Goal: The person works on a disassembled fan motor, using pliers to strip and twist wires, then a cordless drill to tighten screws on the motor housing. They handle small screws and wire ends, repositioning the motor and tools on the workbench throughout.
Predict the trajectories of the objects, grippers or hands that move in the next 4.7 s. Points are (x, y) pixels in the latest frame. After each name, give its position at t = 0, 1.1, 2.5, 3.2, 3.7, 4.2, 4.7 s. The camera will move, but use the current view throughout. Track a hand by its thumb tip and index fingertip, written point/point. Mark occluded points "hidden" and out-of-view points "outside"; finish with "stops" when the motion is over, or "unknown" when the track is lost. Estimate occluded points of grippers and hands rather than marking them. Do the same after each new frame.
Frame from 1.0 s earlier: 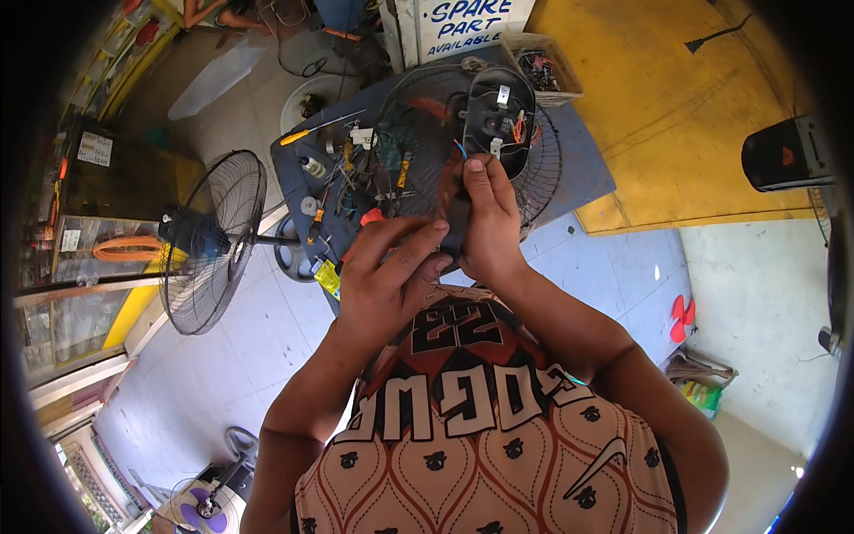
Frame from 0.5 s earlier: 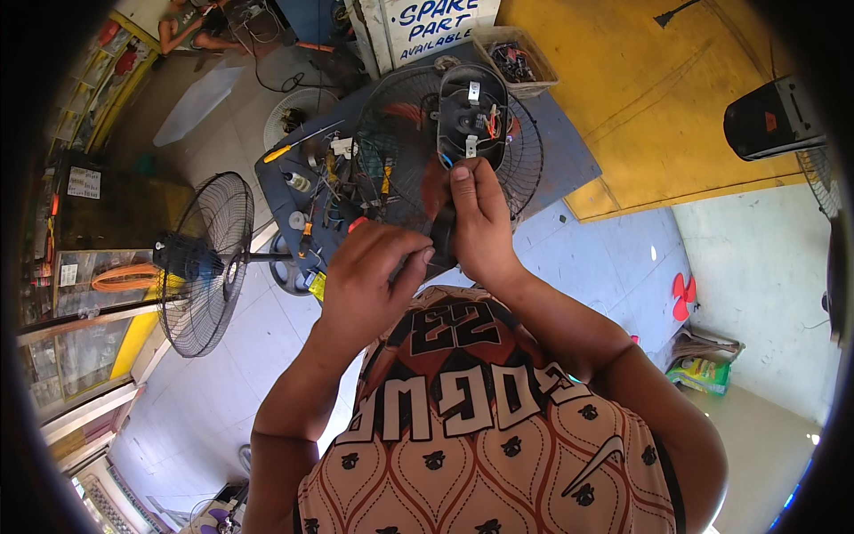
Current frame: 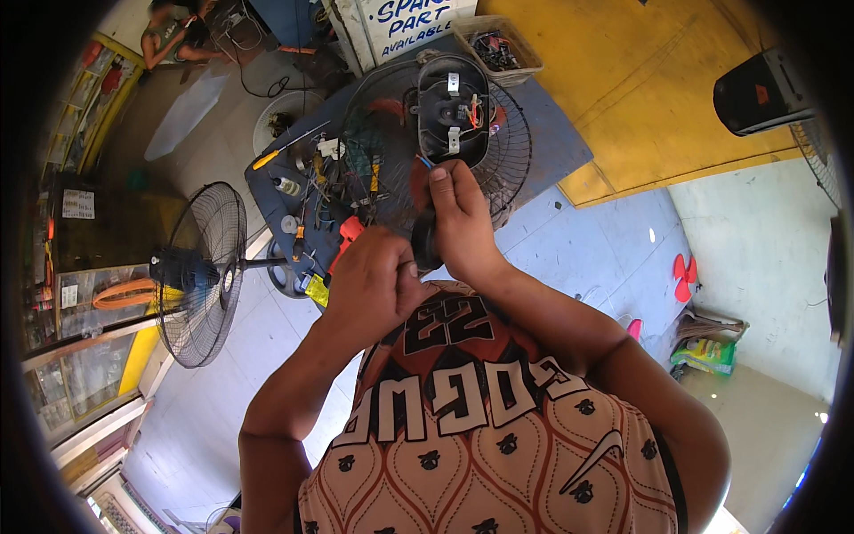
black electrical tape roll: (424, 240) (386, 204) (395, 202) (390, 221) (388, 194) (353, 225) (381, 268)
power cord with blue wire end: (428, 164) (404, 187) (408, 193) (424, 205) (412, 192) (369, 223) (420, 217)
left hand: (407, 266)/(401, 248) (394, 214)/(397, 195) (407, 216)/(400, 190) (397, 247)/(395, 224) (416, 203)/(401, 185) (338, 215)/(345, 206) (339, 252)/(360, 210)
right hand: (438, 166)/(428, 183) (412, 197)/(407, 187) (414, 197)/(418, 187) (420, 197)/(411, 188) (412, 181)/(410, 176) (379, 224)/(378, 216) (411, 202)/(418, 191)

